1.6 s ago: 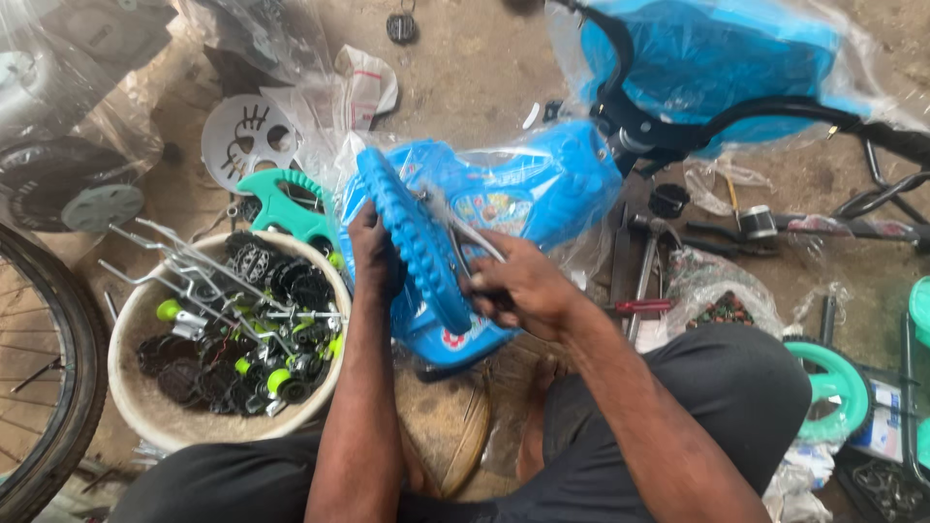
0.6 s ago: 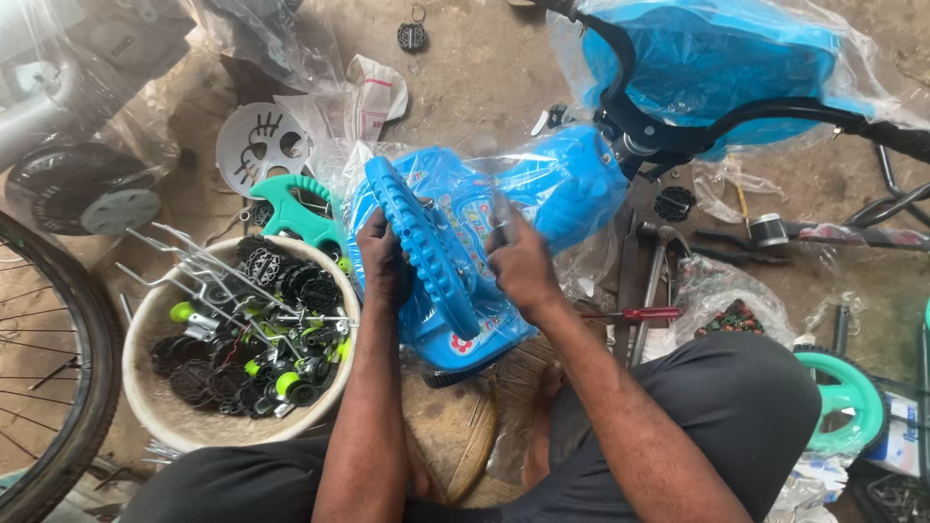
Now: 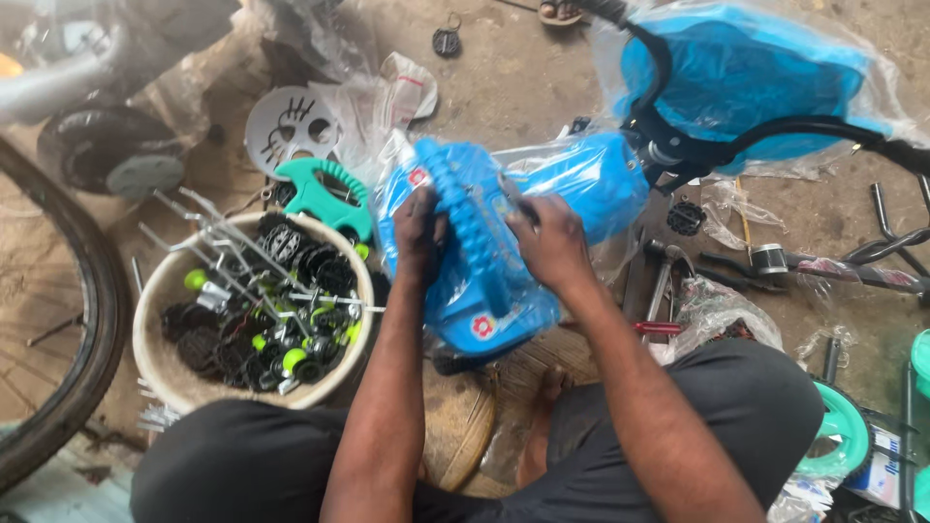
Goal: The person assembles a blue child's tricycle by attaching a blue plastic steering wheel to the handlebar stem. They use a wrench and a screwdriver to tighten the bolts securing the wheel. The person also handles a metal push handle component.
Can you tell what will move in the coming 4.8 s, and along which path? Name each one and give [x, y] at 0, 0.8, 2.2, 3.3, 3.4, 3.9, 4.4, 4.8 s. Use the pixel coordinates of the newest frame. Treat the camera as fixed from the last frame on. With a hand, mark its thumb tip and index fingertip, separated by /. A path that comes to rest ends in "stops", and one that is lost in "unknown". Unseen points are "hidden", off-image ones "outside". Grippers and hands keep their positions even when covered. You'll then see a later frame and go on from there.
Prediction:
blue ribbed plastic handle: [465, 225] [423, 245] [396, 230] [399, 235] stops
blue tricycle in plastic wrap: [584, 186] [580, 217] [556, 160] stops
left hand: [426, 189]/[443, 201] [416, 189]/[421, 214] [423, 214]/[406, 213] [425, 221]/[405, 218] [427, 217]/[408, 206] [431, 218]/[418, 197] [427, 217]/[423, 201] [433, 215]/[413, 184]
right hand: [509, 219]/[516, 202] [448, 216]/[417, 196] [432, 198]/[438, 191] [429, 198]/[432, 188] [422, 189]/[425, 181] [433, 194]/[432, 184] [410, 186]/[423, 201] [431, 189]/[423, 190]

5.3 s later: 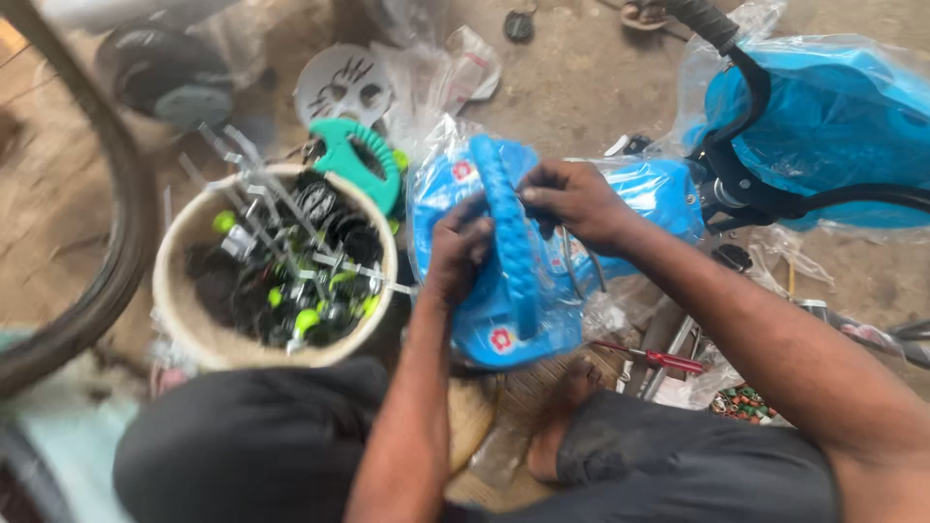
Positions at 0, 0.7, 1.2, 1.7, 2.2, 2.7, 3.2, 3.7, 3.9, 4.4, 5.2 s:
blue ribbed plastic handle: [507, 232] [623, 219] [636, 213] [643, 218] [644, 218] [538, 246] [506, 257] [485, 247] stops
blue tricycle in plastic wrap: [647, 196] [711, 161] [728, 128] [644, 158] [626, 161] [664, 192] [702, 207] [677, 244] [686, 207] stops
left hand: [494, 218]/[494, 188] [577, 230]/[578, 180] [592, 224]/[585, 177] [601, 232]/[600, 179] [597, 223]/[599, 183] [521, 210]/[521, 202] [539, 235]/[526, 212] [515, 219]/[516, 205] [519, 212]/[518, 201] [521, 206]/[512, 197] [520, 202]/[516, 202]
right hand: [522, 192]/[517, 191] [649, 188]/[652, 189] [665, 193]/[669, 190] [712, 202]/[715, 195] [689, 206]/[689, 199] [562, 227]/[544, 203] [563, 214]/[543, 203] [654, 206]/[648, 201] [625, 227]/[629, 232] [657, 332]/[649, 329] [658, 345]/[656, 331]

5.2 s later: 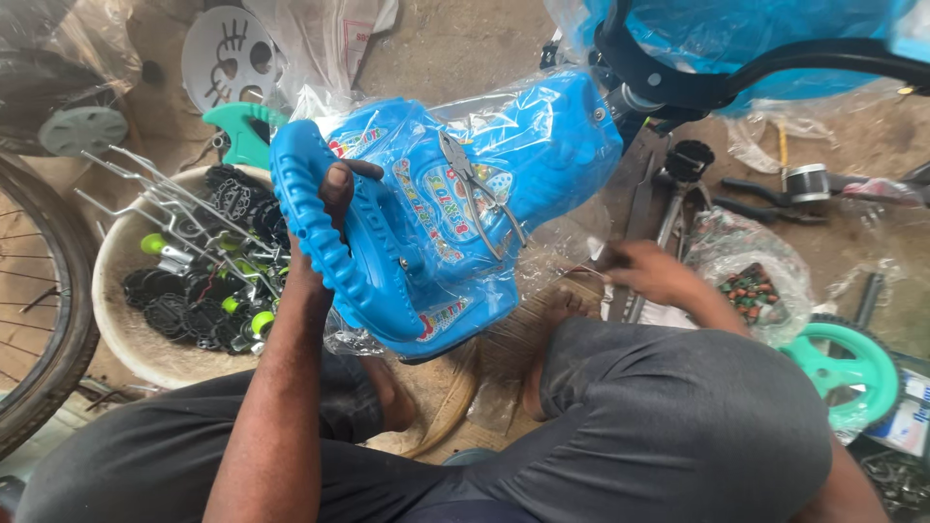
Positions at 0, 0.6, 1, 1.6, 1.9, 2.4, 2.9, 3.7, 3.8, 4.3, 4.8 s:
blue ribbed plastic handle: [340, 235] [343, 226] [346, 229] [349, 231] [350, 230] [351, 235] [358, 236] [365, 234] [366, 233] [383, 245] [431, 229]
thin metal rod: [584, 272] [488, 224] [386, 174] [381, 175] [385, 174] [376, 177] [371, 178] [377, 175] [377, 177] hidden hidden
left hand: [352, 176]/[370, 173] [341, 157]/[368, 165] [336, 162]/[369, 173] [342, 162]/[372, 174] [342, 162]/[375, 174] [348, 166]/[372, 173] [346, 181]/[369, 184] [366, 173]/[373, 172] [362, 171]/[376, 176] [372, 187]/[386, 191] [397, 226]/[395, 189]
right hand: [603, 276]/[602, 261] [423, 170]/[413, 161] [414, 183]/[397, 167] [410, 181]/[395, 169] [412, 179]/[397, 169] [397, 178]/[386, 170] [380, 186]/[371, 182] [391, 171]/[385, 159] [399, 179]/[386, 169] [392, 201]/[389, 193] [419, 205]/[405, 192]

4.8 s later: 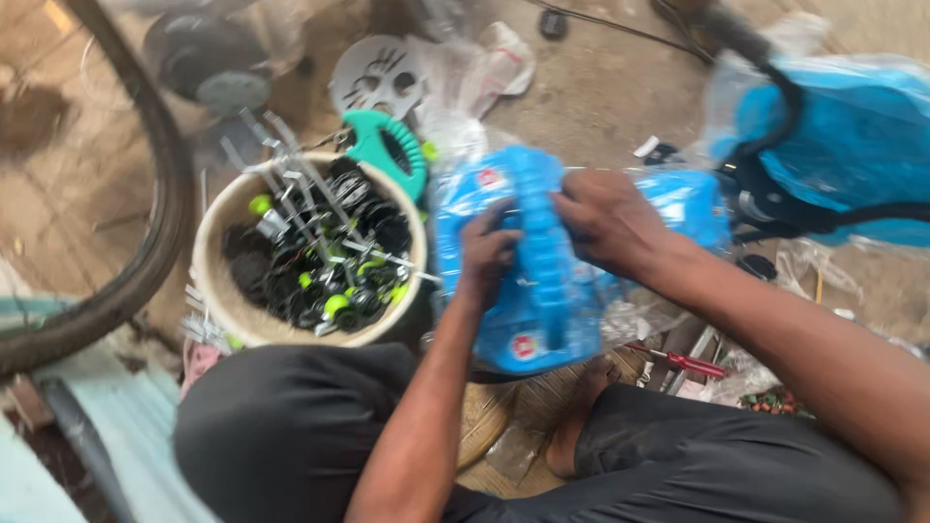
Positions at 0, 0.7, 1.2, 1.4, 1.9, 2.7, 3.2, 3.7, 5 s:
blue ribbed plastic handle: [541, 250] [562, 240] [534, 249] [530, 252] [526, 246] [532, 236] [536, 242] [528, 242] [544, 242]
blue tricycle in plastic wrap: [668, 211] [677, 193] [668, 212] [662, 216] [662, 216] [662, 216] [662, 216] [662, 216] [666, 194]
thin metal rod: hidden hidden hidden [546, 210] [544, 202] [555, 171] [571, 198] hidden hidden
left hand: [514, 238]/[518, 206] [526, 231]/[523, 196] [530, 230]/[522, 203] [525, 229]/[518, 208] [507, 221]/[522, 196] [541, 240]/[499, 193] [544, 242]/[504, 196] [542, 242]/[506, 193] [479, 204]/[483, 199]
right hand: [562, 226]/[556, 211] [570, 241]/[562, 222] [559, 229]/[548, 205] [568, 220]/[559, 207] [578, 206]/[572, 204] [566, 207]/[554, 191] [573, 209]/[574, 198] [598, 172]/[596, 165] [611, 244]/[607, 230]

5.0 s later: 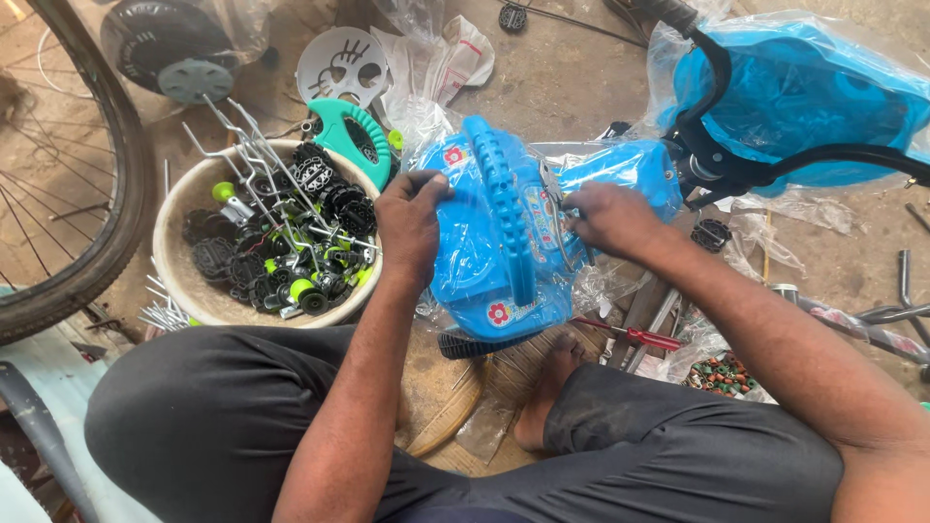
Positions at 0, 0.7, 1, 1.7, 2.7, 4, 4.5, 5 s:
blue ribbed plastic handle: [503, 212] [503, 212] [495, 206] [512, 198] [513, 195] [500, 194] [493, 215] [508, 220]
blue tricycle in plastic wrap: [625, 177] [618, 177] [625, 178] [648, 171] [671, 159] [671, 159] [671, 159] [631, 179]
small metal bolt: hidden hidden [551, 192] [521, 163] [513, 165] [509, 169] [512, 183] hidden
left hand: [439, 181]/[444, 179] [450, 186]/[452, 182] [468, 186]/[467, 178] [484, 182]/[485, 184] [492, 188]/[488, 190] [482, 192]/[468, 213] [486, 217]/[466, 229] [485, 208]/[482, 189]
right hand: [573, 224]/[568, 211] [569, 223]/[573, 215] [555, 205]/[569, 197] [529, 169]/[524, 159] [525, 168]/[522, 162] [516, 173]/[518, 162] [520, 190]/[514, 172] [530, 173]/[521, 176]

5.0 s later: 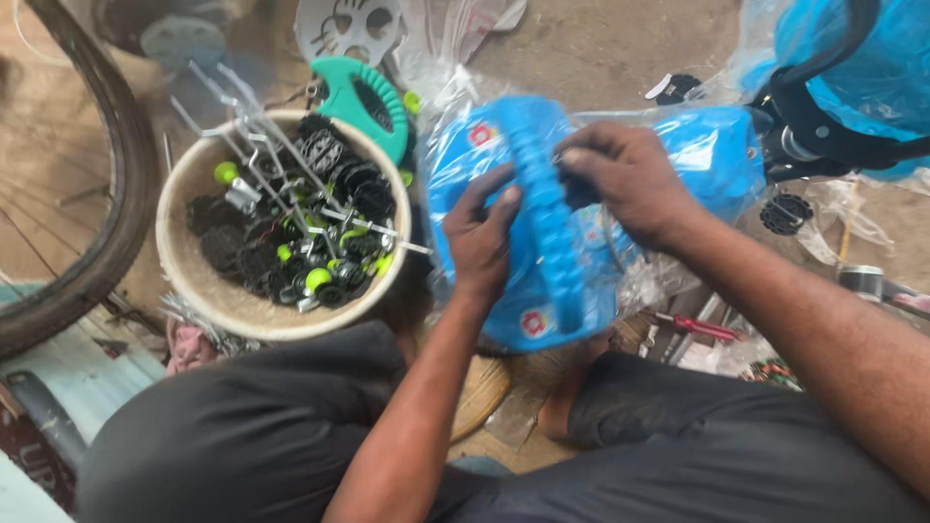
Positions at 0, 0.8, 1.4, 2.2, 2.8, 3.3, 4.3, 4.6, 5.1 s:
blue ribbed plastic handle: [543, 215] [551, 201] [535, 203] [513, 210] [510, 206] [535, 191] [539, 189] [550, 179] [546, 180]
blue tricycle in plastic wrap: [697, 163] [661, 162] stops
left hand: [513, 195]/[508, 171] [508, 182]/[503, 160] [529, 213]/[498, 164] [526, 198]/[490, 152] [530, 202]/[485, 151] [533, 204]/[454, 155] [540, 202]/[473, 158] [539, 201]/[478, 160] [536, 197]/[480, 164]
right hand: [570, 154]/[557, 156] [554, 161]/[554, 160] [546, 157]/[547, 145] [532, 148]/[534, 164] [525, 149]/[519, 158] [538, 153]/[524, 151] [534, 162]/[523, 146] [558, 136]/[549, 144] [561, 144]/[551, 139]

